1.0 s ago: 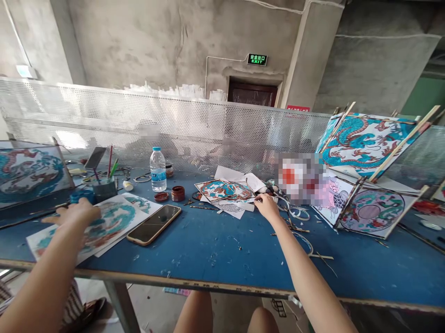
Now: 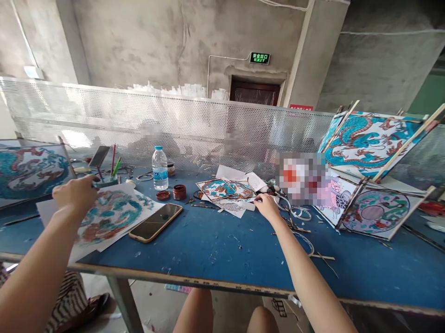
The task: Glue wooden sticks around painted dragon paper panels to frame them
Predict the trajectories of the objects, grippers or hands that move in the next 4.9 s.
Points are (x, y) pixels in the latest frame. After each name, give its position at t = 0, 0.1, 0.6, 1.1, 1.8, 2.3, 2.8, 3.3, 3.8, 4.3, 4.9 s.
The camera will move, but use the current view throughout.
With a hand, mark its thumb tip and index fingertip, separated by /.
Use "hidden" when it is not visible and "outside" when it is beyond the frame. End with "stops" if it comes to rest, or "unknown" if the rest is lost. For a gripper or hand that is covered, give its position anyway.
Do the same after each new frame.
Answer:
loose teal and orange dragon painting: (103, 216) (105, 215) (141, 172) (225, 188) (245, 185) (245, 186) (233, 193) (231, 197) (226, 220) (225, 249) (228, 248)
left hand: (98, 186)/(96, 180) (100, 183)/(97, 178) (145, 148)/(149, 141) (212, 177)/(210, 170) (212, 188)/(210, 175) (213, 190)/(211, 177) (208, 188)/(204, 176) (209, 191)/(205, 182) (205, 204)/(210, 196) (195, 199)/(202, 193) (199, 202)/(206, 195)
right hand: (257, 201)/(255, 201) (257, 201)/(255, 201) (250, 197)/(248, 199) (240, 197)/(239, 188) (261, 187)/(262, 185) (260, 188)/(260, 185) (248, 196)/(248, 191) (248, 197)/(248, 193) (243, 215)/(250, 225) (245, 230)/(256, 233) (265, 205)/(267, 206)

